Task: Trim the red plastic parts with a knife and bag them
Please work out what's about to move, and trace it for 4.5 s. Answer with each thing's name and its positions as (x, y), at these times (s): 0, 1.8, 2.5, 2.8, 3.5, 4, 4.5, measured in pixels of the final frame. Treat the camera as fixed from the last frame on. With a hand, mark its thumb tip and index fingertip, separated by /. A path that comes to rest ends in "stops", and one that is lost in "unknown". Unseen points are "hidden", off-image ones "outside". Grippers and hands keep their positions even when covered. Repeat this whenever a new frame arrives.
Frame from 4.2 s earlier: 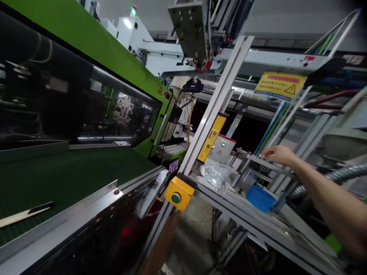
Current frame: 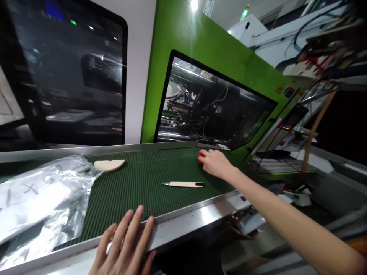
cream-handled utility knife: (183, 184) outside outside outside outside outside outside
red plastic handle shell: (201, 158) hidden outside outside outside hidden hidden
right hand: (201, 167)/(200, 160) outside outside outside outside outside outside

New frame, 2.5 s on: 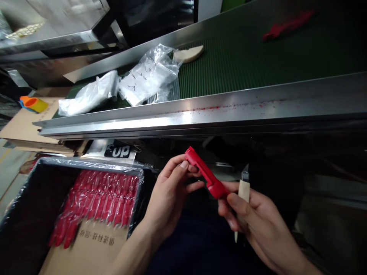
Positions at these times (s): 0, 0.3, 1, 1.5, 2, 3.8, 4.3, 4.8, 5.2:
cream-handled utility knife: (243, 197) (243, 198) (234, 173) (247, 171) (249, 174) (248, 200) (261, 179) (263, 181) (264, 184)
red plastic handle shell: (206, 173) (204, 175) (196, 179) (195, 215) (194, 219) (183, 194) (193, 217) (195, 220) (194, 226)
left hand: (188, 163)/(193, 158) (200, 170)/(192, 159) (188, 165)/(188, 152) (195, 185)/(205, 177) (198, 189)/(207, 184) (184, 158)/(193, 162) (223, 211)/(209, 186) (226, 213)/(211, 187) (221, 215)/(211, 192)
right hand: (228, 195)/(215, 184) (223, 201)/(214, 184) (239, 186)/(227, 166) (240, 184)/(216, 168) (245, 187)/(220, 177) (253, 225)/(226, 220) (250, 193)/(226, 179) (249, 194)/(228, 181) (252, 195)/(230, 182)

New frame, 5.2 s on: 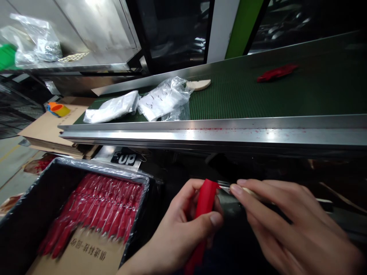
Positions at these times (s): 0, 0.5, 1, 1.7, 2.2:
cream-handled utility knife: (261, 196) (259, 197) (259, 201) (253, 193) (257, 199)
red plastic handle shell: (202, 223) (201, 225) (201, 227) (201, 232) (201, 230)
left hand: (224, 214)/(216, 197) (216, 212)/(218, 203) (210, 209)/(219, 201) (211, 223)/(228, 213) (206, 208)/(224, 209)
right hand: (250, 203)/(232, 189) (251, 208)/(233, 196) (253, 213)/(235, 198) (261, 202)/(246, 190) (250, 213)/(231, 201)

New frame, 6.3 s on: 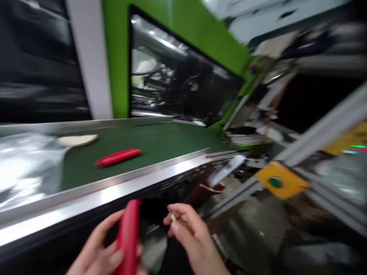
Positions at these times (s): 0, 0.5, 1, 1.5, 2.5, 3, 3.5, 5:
cream-handled utility knife: (173, 218) outside outside outside outside outside outside outside
right hand: (174, 221)/(170, 209) outside outside outside outside outside outside outside

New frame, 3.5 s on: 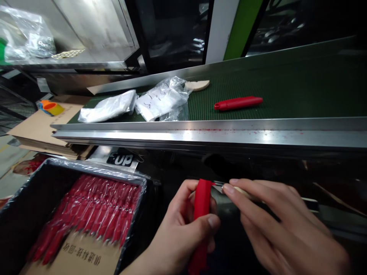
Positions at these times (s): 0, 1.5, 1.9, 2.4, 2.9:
cream-handled utility knife: (252, 196) (255, 195) (248, 188) (263, 180) (266, 215)
red plastic handle shell: (200, 225) (198, 235) (197, 239) (195, 245) (207, 240)
left hand: (219, 215)/(210, 197) (201, 200)/(228, 203) (193, 202)/(229, 217) (195, 207)/(237, 227) (209, 213)/(233, 213)
right hand: (241, 206)/(223, 190) (252, 206)/(232, 197) (245, 207)/(227, 197) (260, 197)/(249, 181) (228, 208)/(223, 197)

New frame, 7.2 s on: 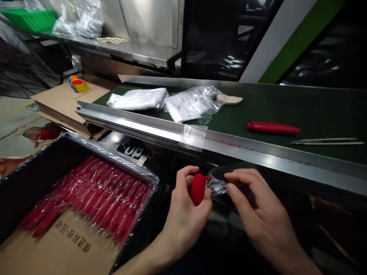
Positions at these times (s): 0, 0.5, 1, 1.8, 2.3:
red plastic handle shell: (198, 189) (191, 181) (204, 193) (226, 198) (236, 210)
small clear plastic bag: (217, 183) (201, 175) (201, 182) (217, 198) (223, 199)
left hand: (209, 193)/(200, 174) (186, 186)/(193, 167) (183, 190)/(189, 168) (198, 193)/(196, 192) (203, 186)/(199, 190)
right hand: (232, 189)/(226, 181) (205, 181)/(204, 170) (231, 215)/(226, 206) (252, 214)/(247, 207) (264, 250)/(265, 234)

